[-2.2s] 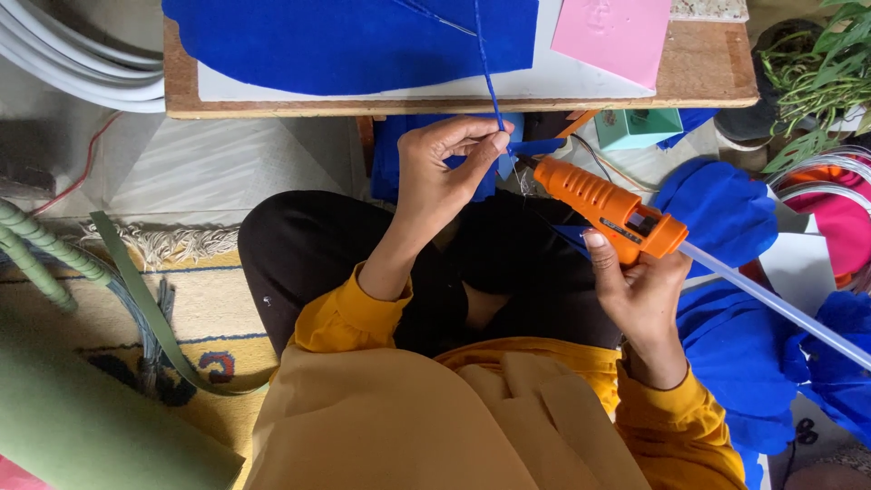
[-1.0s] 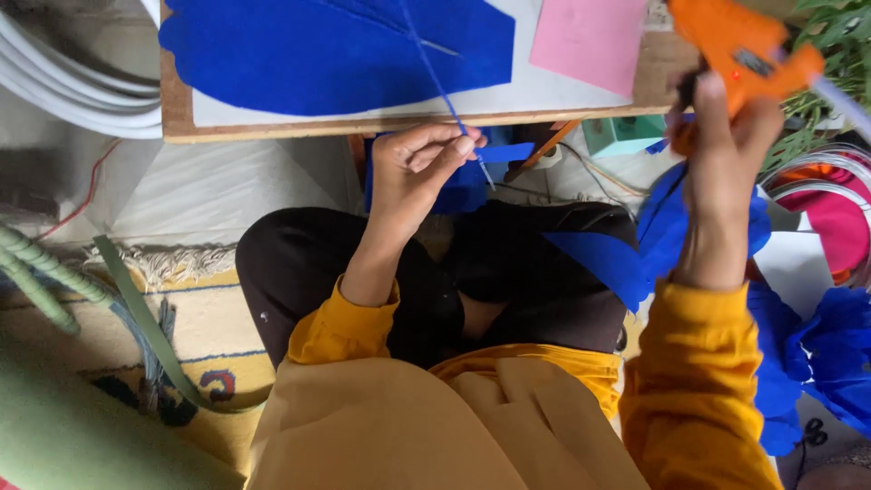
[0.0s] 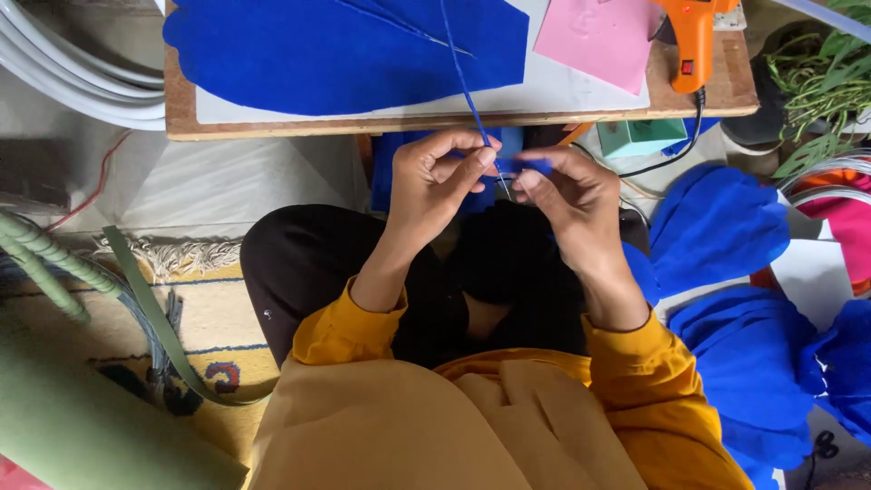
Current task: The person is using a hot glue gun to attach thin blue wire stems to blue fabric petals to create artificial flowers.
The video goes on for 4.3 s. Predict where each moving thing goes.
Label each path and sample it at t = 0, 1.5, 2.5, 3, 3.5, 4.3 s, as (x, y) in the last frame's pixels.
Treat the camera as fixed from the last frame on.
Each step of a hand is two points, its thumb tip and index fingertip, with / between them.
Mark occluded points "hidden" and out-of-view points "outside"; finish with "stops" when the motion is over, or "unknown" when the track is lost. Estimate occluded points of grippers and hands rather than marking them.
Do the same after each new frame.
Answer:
thin blue-wrapped wire stem: (459, 68) (431, 71) (501, 59) (488, 92) (488, 84) (416, 67)
left hand: (491, 151)/(492, 144) (495, 150)/(485, 158) (515, 163)/(515, 149) (510, 163)/(508, 158) (514, 163)/(507, 160) (475, 137)/(464, 132)
right hand: (528, 177)/(522, 160) (519, 174)/(509, 173) (511, 172)/(517, 171) (531, 179)/(523, 177) (533, 176)/(526, 171) (662, 167)/(700, 160)

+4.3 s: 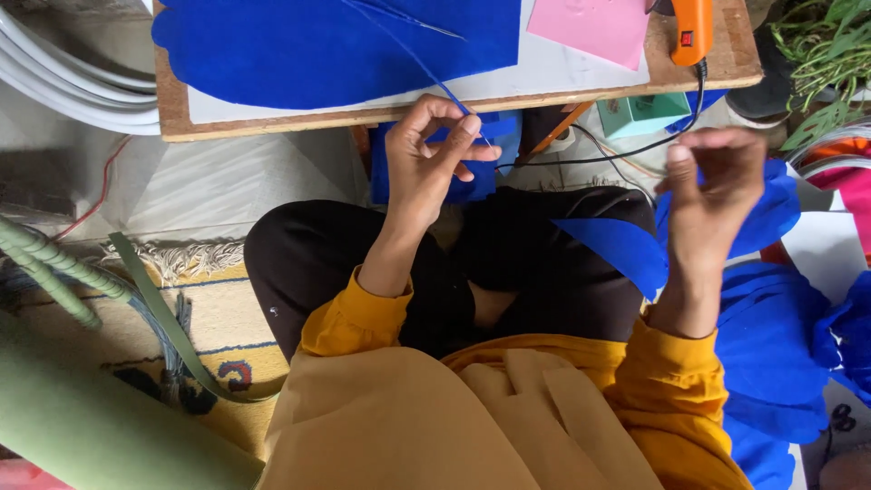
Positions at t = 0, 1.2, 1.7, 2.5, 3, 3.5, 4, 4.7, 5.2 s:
orange hot glue gun: (691, 27) (691, 27) (691, 27) (691, 27) (691, 27) (691, 27) (691, 27) outside (586, 158)
thin blue-wrapped wire stem: (412, 57) (490, 112) (470, 96) (509, 93) (516, 95) (482, 86) (412, 63) (366, 22) (397, 42)
black-handled scissors: hidden hidden (781, 283) (561, 249) (565, 253) (618, 276) (594, 298) stops
left hand: (476, 125)/(465, 121) (507, 137)/(490, 128) (503, 144)/(486, 141) (544, 189)/(537, 183) (550, 194)/(543, 188) (525, 162)/(518, 158) (477, 133)/(463, 129) (452, 124)/(445, 108) (452, 121)/(440, 113)
right hand: (670, 146)/(709, 138) (636, 309)/(645, 278) (736, 327)/(786, 312) (529, 317)/(568, 247) (534, 317)/(566, 256) (611, 306)/(637, 288) (621, 265)/(638, 231) outside (610, 187)/(618, 179)

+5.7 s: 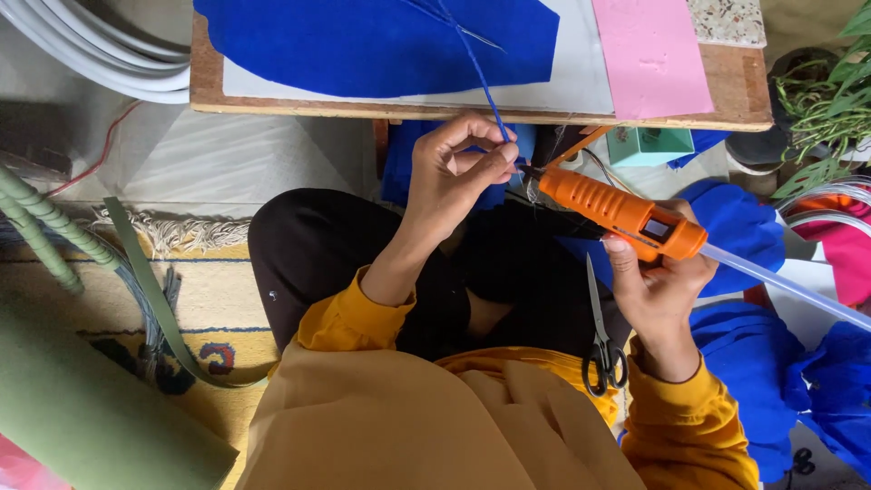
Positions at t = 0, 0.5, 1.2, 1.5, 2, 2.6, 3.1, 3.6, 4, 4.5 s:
orange hot glue gun: (621, 216) (622, 221) (623, 225) (639, 225) (627, 228) stops
right hand: (604, 231)/(628, 219) (602, 236)/(631, 225) (599, 237)/(628, 229) (616, 244)/(638, 232) (611, 247)/(633, 228) (607, 245)/(632, 229) (609, 251)/(634, 237) stops

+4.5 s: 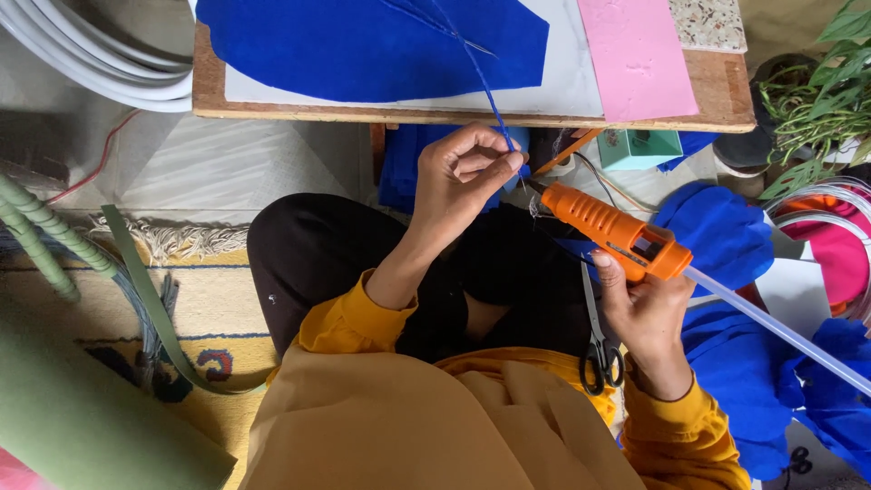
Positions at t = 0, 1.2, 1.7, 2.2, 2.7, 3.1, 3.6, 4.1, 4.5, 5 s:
orange hot glue gun: (616, 234) (615, 237) (731, 146) (713, 30) (740, 35) stops
thin blue-wrapped wire stem: (480, 73) (479, 72) (465, 69) (433, 67) (461, 59) (474, 62) (469, 68) (466, 65) (413, 75) (371, 82)
left hand: (518, 160)/(509, 155) (518, 163)/(510, 157) (516, 163)/(508, 154) (497, 153)/(485, 147) (517, 152)/(508, 147) (523, 161)/(513, 156) (526, 169)/(519, 161) (526, 168)/(516, 160) (523, 160)/(509, 158) (510, 150)/(495, 153)
right hand: (604, 253)/(625, 235) (600, 255)/(623, 241) (715, 169)/(710, 145) (698, 59)/(709, 62) (564, 173)/(553, 156) (537, 171)/(534, 172) (542, 178)/(532, 188) (537, 178)/(534, 176) (538, 193)/(518, 178) (510, 221)/(487, 201)

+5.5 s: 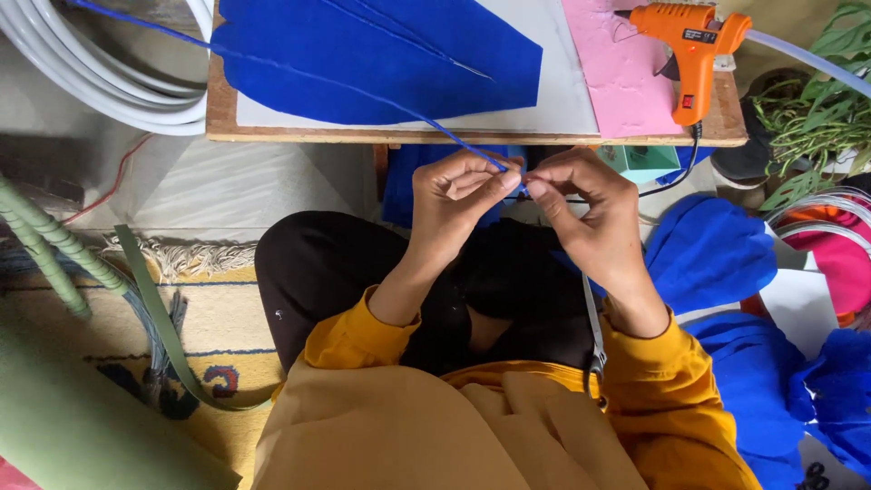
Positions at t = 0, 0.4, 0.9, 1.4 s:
thin blue-wrapped wire stem: (333, 84) (404, 79) (421, 78) (360, 78)
left hand: (523, 178)/(512, 177) (525, 177)/(519, 170) (515, 173)/(506, 168) (484, 152)/(476, 154)
right hand: (532, 181)/(529, 179) (526, 178)/(529, 180) (543, 184)/(541, 193) (595, 231)/(616, 233)

